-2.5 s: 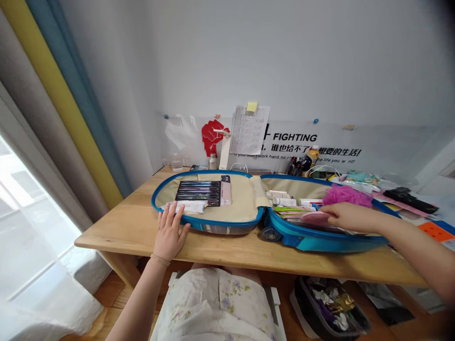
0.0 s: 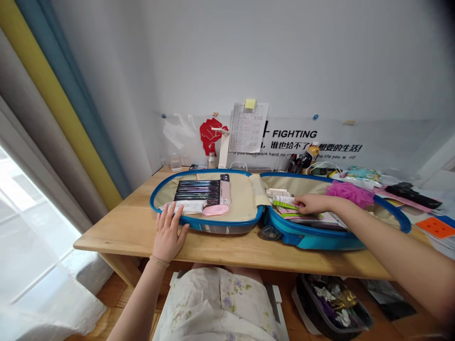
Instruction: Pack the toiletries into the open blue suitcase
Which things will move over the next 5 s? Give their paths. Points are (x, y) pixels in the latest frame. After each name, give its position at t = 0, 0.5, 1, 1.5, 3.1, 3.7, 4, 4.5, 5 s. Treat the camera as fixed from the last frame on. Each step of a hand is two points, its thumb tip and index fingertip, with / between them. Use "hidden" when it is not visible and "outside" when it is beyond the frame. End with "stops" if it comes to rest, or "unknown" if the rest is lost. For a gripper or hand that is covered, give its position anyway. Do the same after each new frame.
toothbrush in green wrapper: (286, 205) (262, 181) (218, 206) stops
toothbrush in pink and green wrapper: (299, 212) (299, 212) hidden hidden (291, 184) (218, 205) (216, 205) (216, 205) (222, 204)
right hand: (300, 213)/(298, 211) (270, 186)/(264, 180) (227, 206)/(220, 205) (230, 200)/(221, 199) (293, 187)/(295, 190) (224, 206)/(217, 204) (225, 208)/(218, 210) (225, 209)/(219, 212) (286, 206)/(286, 204)

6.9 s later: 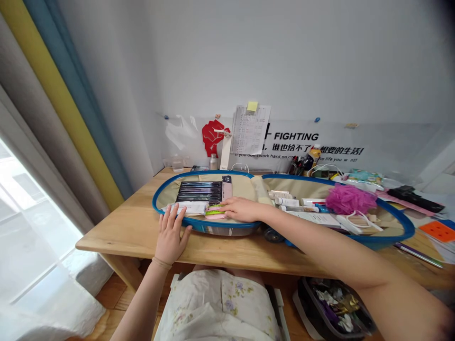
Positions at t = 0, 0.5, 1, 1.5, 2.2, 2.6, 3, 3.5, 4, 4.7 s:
magenta bath pouf: (350, 200) (350, 200) (286, 175) (254, 163) (171, 192) stops
slim white tube: (287, 202) (287, 202) (287, 202) (287, 202) (287, 202) (287, 202) (287, 202) (285, 200) (285, 199) (228, 195)
right hand: (225, 213)/(217, 212) (247, 190)/(238, 184) unknown

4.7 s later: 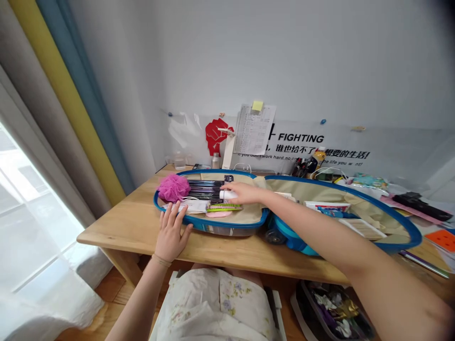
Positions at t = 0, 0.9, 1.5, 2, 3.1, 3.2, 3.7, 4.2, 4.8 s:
slim white tube: (230, 194) (219, 205) stops
toothpaste tube with red and blue label: (327, 207) (327, 207) (318, 205) hidden (202, 196) (207, 195) stops
cream cosmetic tube: (283, 197) (283, 197) (283, 197) (283, 197) (283, 197) (283, 197) (283, 197) (284, 193) (225, 197)
right hand: (231, 202)/(221, 189) (283, 183)/(283, 182) (301, 198)/(300, 197) unknown

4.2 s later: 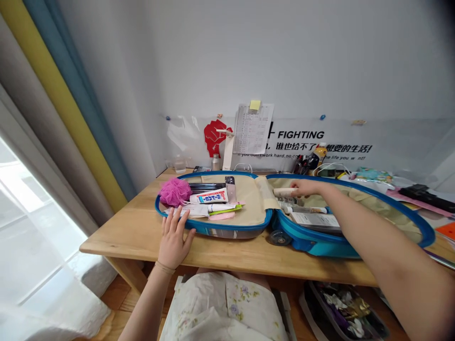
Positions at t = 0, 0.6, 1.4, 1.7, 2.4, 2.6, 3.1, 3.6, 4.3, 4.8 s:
cream cosmetic tube: (287, 192) (227, 199) stops
pale pink-white tube: hidden hidden (285, 194) (285, 194) (286, 195) (272, 171) (210, 182) (204, 197) (208, 197) (208, 197)
right hand: (283, 185)/(289, 186) (232, 200)/(226, 196) (249, 171)/(242, 168) (284, 192)/(283, 190) (275, 197)/(289, 199) (264, 173)/(273, 181) (211, 186)/(214, 183) (205, 195)/(206, 193) (257, 169)/(256, 171) (293, 200)/(289, 197)

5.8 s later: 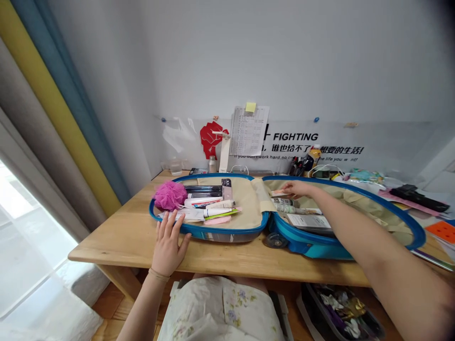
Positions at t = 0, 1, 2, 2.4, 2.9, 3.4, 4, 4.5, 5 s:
small white and orange box: (280, 193) (223, 192) (224, 194) (225, 189) (222, 191) (222, 192) (222, 192) (222, 192) hidden
small white printed tube: (284, 202) (284, 202) (284, 202) (284, 202) (284, 202) (284, 202) (282, 202) (274, 179) (192, 202)
right hand: (281, 191)/(282, 191) (225, 187)/(221, 179) (228, 193)/(221, 192) (227, 189)/(227, 186) (217, 193)/(221, 189) (251, 171)/(254, 170) (281, 204)/(281, 202) (279, 184)/(278, 182) (204, 207)/(196, 196)

